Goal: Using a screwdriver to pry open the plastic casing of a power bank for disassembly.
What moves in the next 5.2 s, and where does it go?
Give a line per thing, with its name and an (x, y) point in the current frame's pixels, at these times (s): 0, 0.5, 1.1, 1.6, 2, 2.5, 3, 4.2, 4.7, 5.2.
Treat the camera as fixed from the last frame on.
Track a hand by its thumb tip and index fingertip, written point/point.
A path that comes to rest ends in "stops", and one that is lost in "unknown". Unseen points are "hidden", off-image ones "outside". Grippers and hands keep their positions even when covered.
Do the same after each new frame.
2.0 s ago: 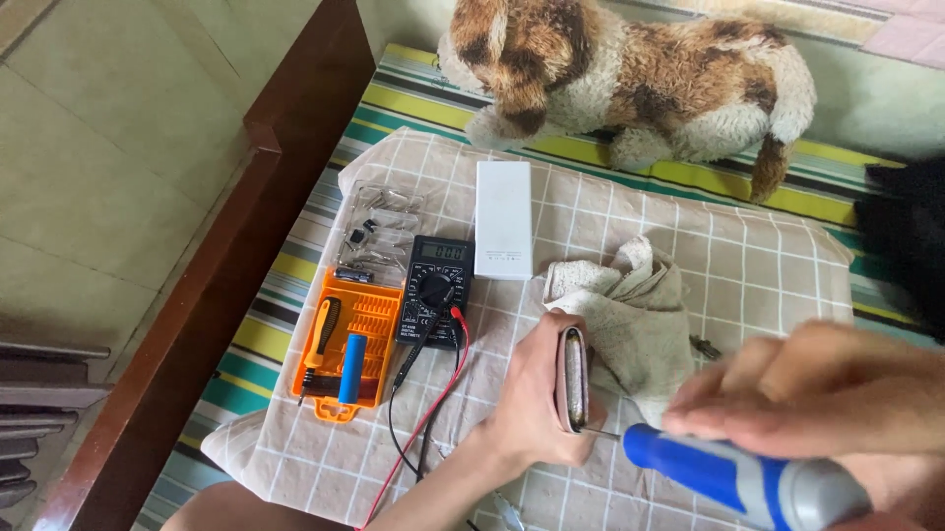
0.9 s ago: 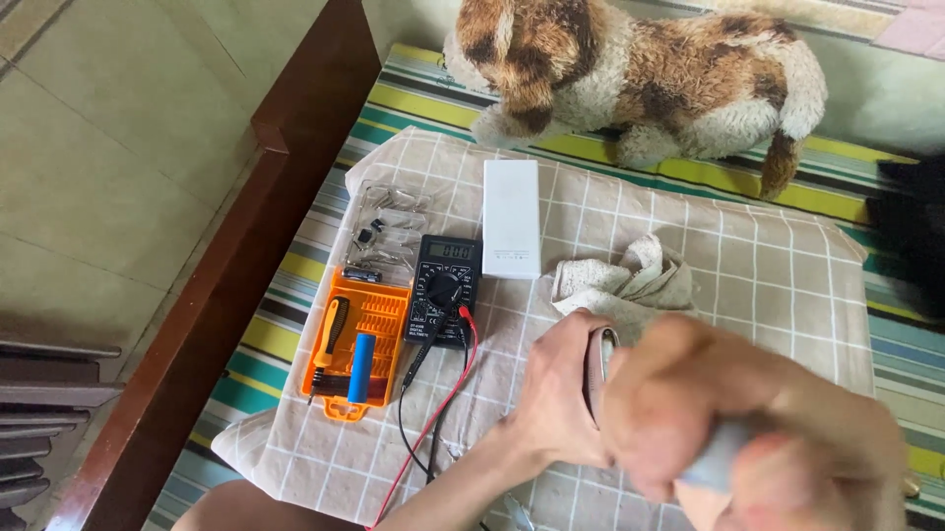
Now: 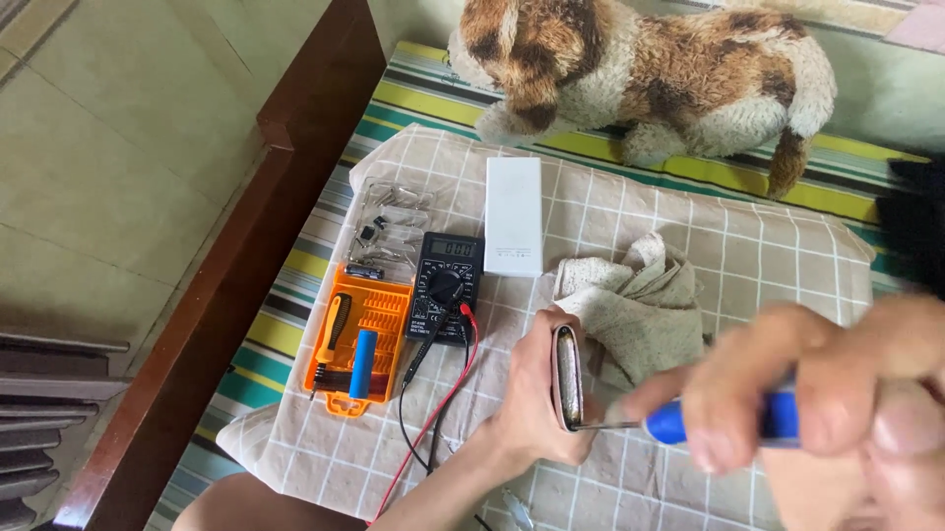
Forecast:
blue and gray screwdriver: (709, 422) (709, 449) (711, 446) (725, 442) (714, 420) (724, 405) (725, 445) hidden (721, 400) (655, 372)
open-ended metallic power bank: (567, 378) (568, 378) (569, 375) (569, 377) (569, 375) (567, 372) (574, 376) (560, 364) (560, 364) (567, 357)
left hand: (595, 396)/(570, 355) (588, 400)/(567, 353) (589, 402)/(571, 351) (588, 396)/(568, 350) (586, 393)/(567, 355) (592, 393)/(565, 348) (630, 404)/(545, 324) (597, 381)/(561, 350) (603, 390)/(562, 336) (596, 385)/(631, 304)
right hand: (874, 422)/(821, 478) (782, 466)/(726, 415) (858, 495)/(774, 443) (848, 477)/(751, 390) (853, 426)/(777, 387) (794, 387)/(790, 402) (768, 470)/(734, 385) unknown

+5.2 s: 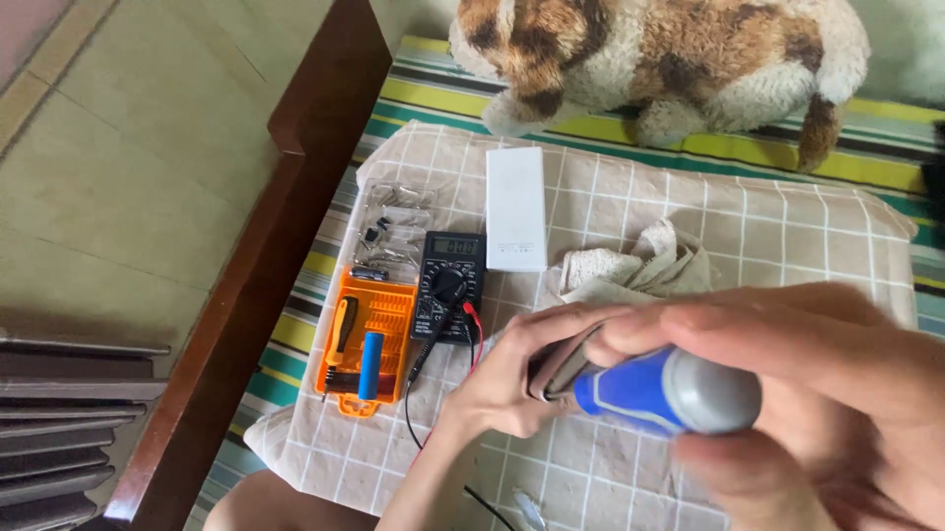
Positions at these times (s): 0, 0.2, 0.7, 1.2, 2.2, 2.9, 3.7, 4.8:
blue and gray screwdriver: (635, 392) (659, 385) (625, 354) (622, 351) (687, 294) (658, 259) (657, 271) (872, 262)
open-ended metallic power bank: (561, 366) (554, 387) (543, 428) (538, 447) (586, 436) (537, 402) (572, 448) (597, 347)
left hand: (592, 395)/(628, 308) (587, 430)/(618, 410) (540, 445)/(562, 433) (508, 414)/(547, 426) (534, 434)/(565, 468) (513, 432)/(549, 473) (534, 483)/(549, 482) (598, 403)/(657, 370)
right hand: outside/(846, 408) (797, 392)/(717, 366) (603, 411)/(594, 471) (633, 401)/(601, 441) (762, 314)/(696, 347) (777, 286)/(715, 311) (731, 242)/(698, 256) (924, 254)/(882, 261)

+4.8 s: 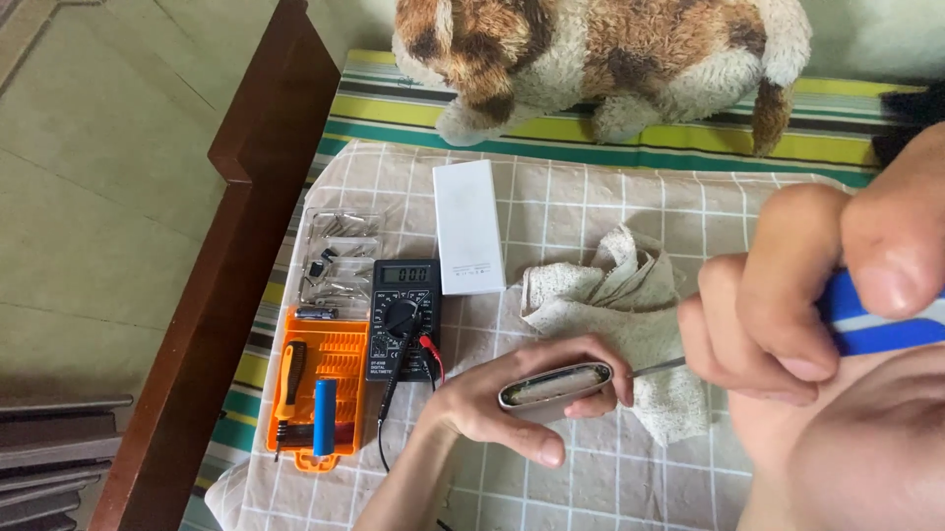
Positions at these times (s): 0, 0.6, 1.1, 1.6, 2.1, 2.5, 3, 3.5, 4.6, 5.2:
blue and gray screwdriver: (849, 317) (803, 320) (771, 338) (774, 345) (768, 351) (814, 433) outside outside outside hidden
open-ended metallic power bank: (555, 388) (552, 402) (551, 411) (554, 416) (554, 419) (547, 432) hidden hidden (559, 440) (547, 477)
left hand: (559, 459)/(624, 404) (539, 493)/(624, 417) (533, 503)/(621, 432) (537, 508)/(624, 436) (537, 513)/(625, 441) (585, 480)/(622, 425) (635, 459)/(645, 465) outside/(712, 469) (668, 479)/(644, 463) (695, 514)/(658, 514)
right hand: (921, 326)/(858, 303) (806, 340)/(771, 330) (769, 332)/(732, 330) (748, 336)/(708, 347) (741, 336)/(699, 359) (841, 381)/(758, 399) unknown

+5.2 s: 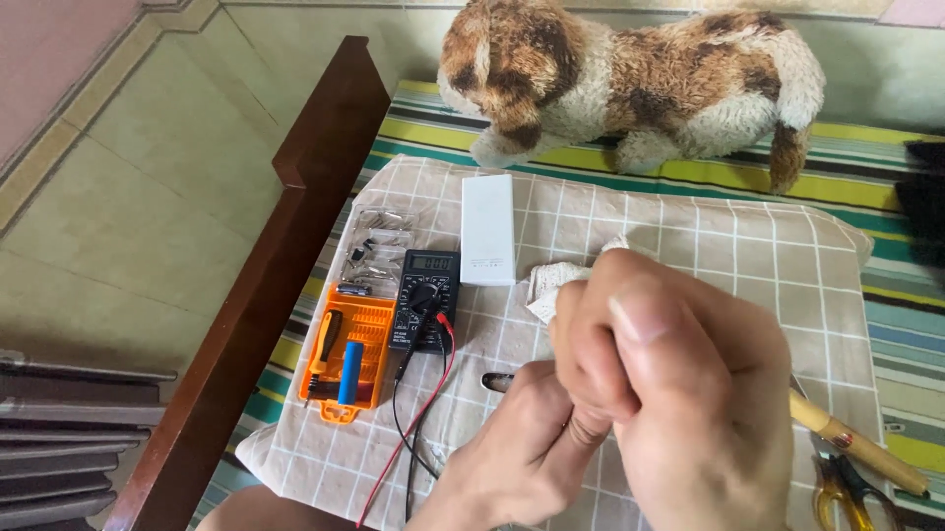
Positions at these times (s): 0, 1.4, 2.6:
left hand: (612, 401)/(601, 431) (548, 353)/(587, 420) (569, 338)/(597, 404)
right hand: (631, 293)/(616, 396) (634, 347)/(580, 382) (626, 374)/(559, 348)

